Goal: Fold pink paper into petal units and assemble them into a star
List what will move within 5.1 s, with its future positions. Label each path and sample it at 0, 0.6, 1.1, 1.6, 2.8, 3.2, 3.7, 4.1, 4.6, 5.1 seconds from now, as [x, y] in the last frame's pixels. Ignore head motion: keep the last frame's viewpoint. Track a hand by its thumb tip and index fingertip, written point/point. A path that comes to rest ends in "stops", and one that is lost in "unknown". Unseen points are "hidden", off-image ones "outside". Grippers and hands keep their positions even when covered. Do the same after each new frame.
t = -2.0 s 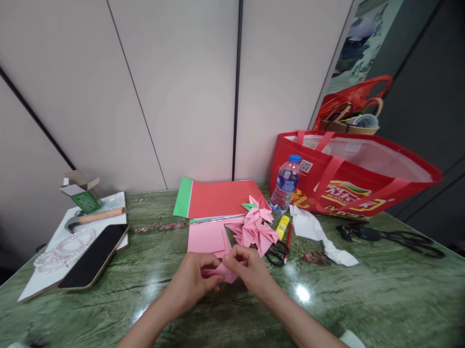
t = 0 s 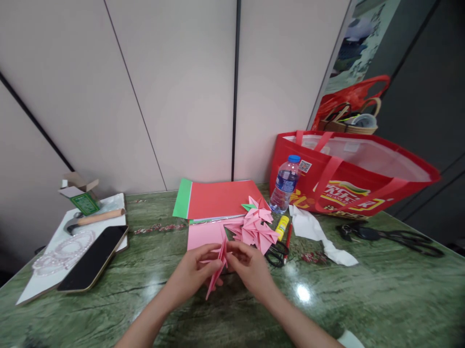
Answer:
folded pink paper petal: [217, 268] [215, 254] [215, 263] [216, 265] [210, 269] [237, 241] [244, 242] [242, 252] [242, 252] hidden
pink paper square: [206, 235] [206, 235] [206, 235] [206, 235] [206, 235] [206, 235] [206, 240] [205, 239] [207, 227] [233, 246]
left hand: [224, 260]/[227, 247] [214, 250]/[217, 247] [221, 254]/[222, 256] [224, 262]/[223, 258] [209, 245]/[210, 252] [196, 259]/[204, 243] [197, 257]/[203, 257] [191, 250]/[196, 256] [192, 238]/[199, 231] [212, 260]/[223, 256]
right hand: [225, 253]/[222, 248] [225, 252]/[223, 247] [224, 253]/[222, 249] [223, 256]/[219, 250] [217, 269]/[219, 276] [238, 241]/[237, 244] [249, 238]/[254, 218] [251, 237]/[252, 224] [242, 241]/[247, 219] [231, 262]/[228, 239]

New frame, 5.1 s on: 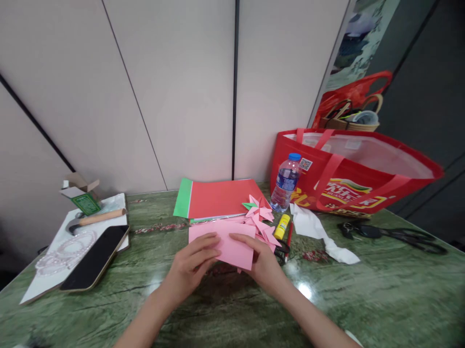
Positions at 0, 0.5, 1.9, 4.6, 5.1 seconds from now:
pink paper square: [232, 245] [226, 242] [225, 257] [185, 236] [185, 236]
left hand: [213, 259]/[224, 255] [220, 264]/[206, 219] [220, 261]/[217, 248] unknown
right hand: [231, 261]/[229, 238] [231, 258]/[228, 244] [232, 255]/[233, 235] [267, 240]/[264, 223] [255, 260]/[254, 225]

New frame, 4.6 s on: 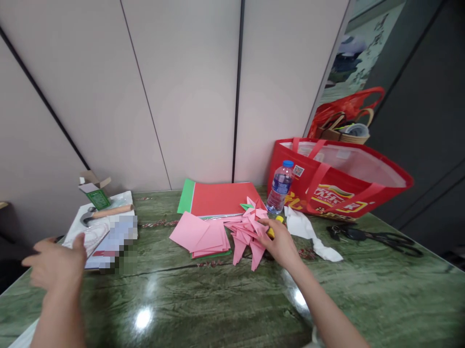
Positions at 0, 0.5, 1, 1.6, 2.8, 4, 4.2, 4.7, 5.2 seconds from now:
folded pink paper petal: [240, 246] [240, 246] [236, 251] [214, 339] [214, 339] [214, 339] [212, 327] [203, 341] [201, 343]
folded pink paper petal: hidden hidden hidden hidden [203, 305] [199, 311] [200, 306] [202, 292] [202, 292]
folded pink paper petal: hidden hidden hidden [242, 229] [244, 234] [246, 273] [246, 271] [241, 286] [241, 286]
pink paper square: [188, 231] [188, 231] [188, 231] [188, 231] [192, 227] [194, 234] [194, 237] [204, 236] [206, 236]
right hand: [261, 237]/[259, 222] [250, 255]/[250, 224] [251, 252]/[248, 245] [236, 270]/[230, 242] [237, 261]/[234, 255] [223, 339]/[201, 307] outside/[207, 301] outside/[202, 335] [223, 263]/[220, 244]

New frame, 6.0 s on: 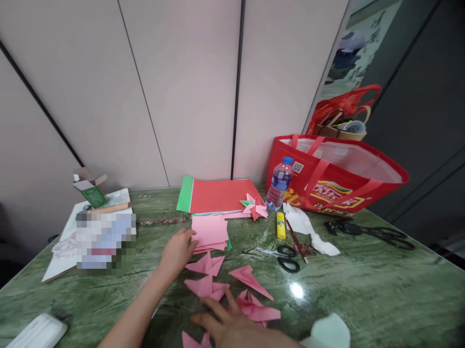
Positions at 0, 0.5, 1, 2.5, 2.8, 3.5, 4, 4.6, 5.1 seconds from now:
folded pink paper petal: [195, 341] [192, 322] stops
folded pink paper petal: [257, 310] [257, 310] [243, 251] [241, 253] [241, 253] [242, 252] [241, 251] [245, 250] [249, 251]
folded pink paper petal: [251, 279] [251, 279] [256, 274] [258, 271] [258, 271] [258, 271] [258, 271] [258, 271] [251, 270]
right hand: outside/[189, 343] [269, 306]/[252, 250] [256, 269]/[246, 244] [222, 287]/[214, 278] [236, 237]/[226, 238] [252, 274]/[246, 258] [258, 256]/[250, 259] [258, 262]/[244, 246] [267, 303]/[244, 278]

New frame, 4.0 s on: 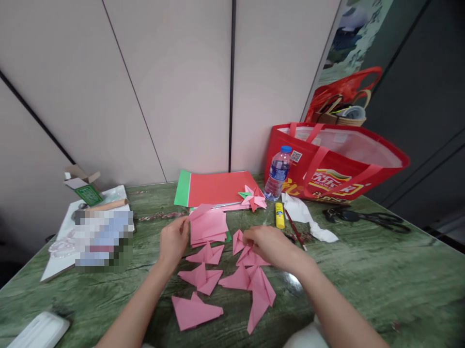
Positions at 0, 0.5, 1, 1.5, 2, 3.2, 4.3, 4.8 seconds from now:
folded pink paper petal: [255, 259] [255, 259] [250, 260] [250, 262] [248, 252] stops
pink paper square: [206, 217] [206, 218] [205, 218] [206, 218] [206, 218] [223, 223] [221, 234] [221, 236]
left hand: [188, 221]/[192, 220] [197, 229]/[201, 228] [195, 229]/[199, 228] [196, 229]/[199, 229] [194, 228]/[199, 227] [219, 244]/[207, 207] [214, 231]/[212, 224] [214, 231]/[213, 225]
right hand: [257, 246]/[249, 249] [257, 251]/[243, 237] [267, 290]/[243, 268] [264, 282]/[239, 269] [248, 296]/[226, 282] [231, 238]/[230, 220] [229, 231]/[231, 223] [230, 232]/[231, 226]

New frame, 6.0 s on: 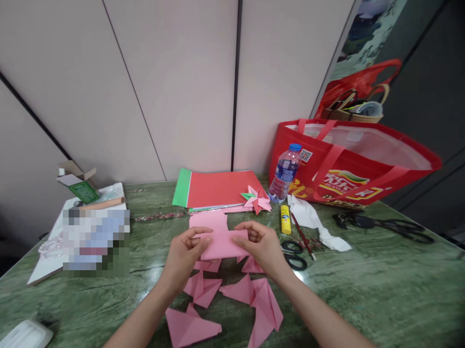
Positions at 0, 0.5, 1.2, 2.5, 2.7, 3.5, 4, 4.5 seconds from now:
pink paper square: [222, 244] [222, 244] [222, 244] [222, 244] [222, 244] [225, 249] [230, 262] [231, 264]
left hand: [214, 238]/[214, 232] [214, 238]/[212, 232] [215, 239]/[213, 233] [215, 239]/[213, 232] [216, 239]/[213, 232] [217, 243]/[215, 238] [226, 251]/[222, 247] [224, 254]/[221, 253]
right hand: [232, 239]/[236, 232] [232, 238]/[237, 232] [232, 237]/[237, 233] [232, 237]/[236, 232] [233, 237]/[236, 233] [233, 237]/[233, 243] [229, 248]/[229, 256] [231, 251]/[230, 258]

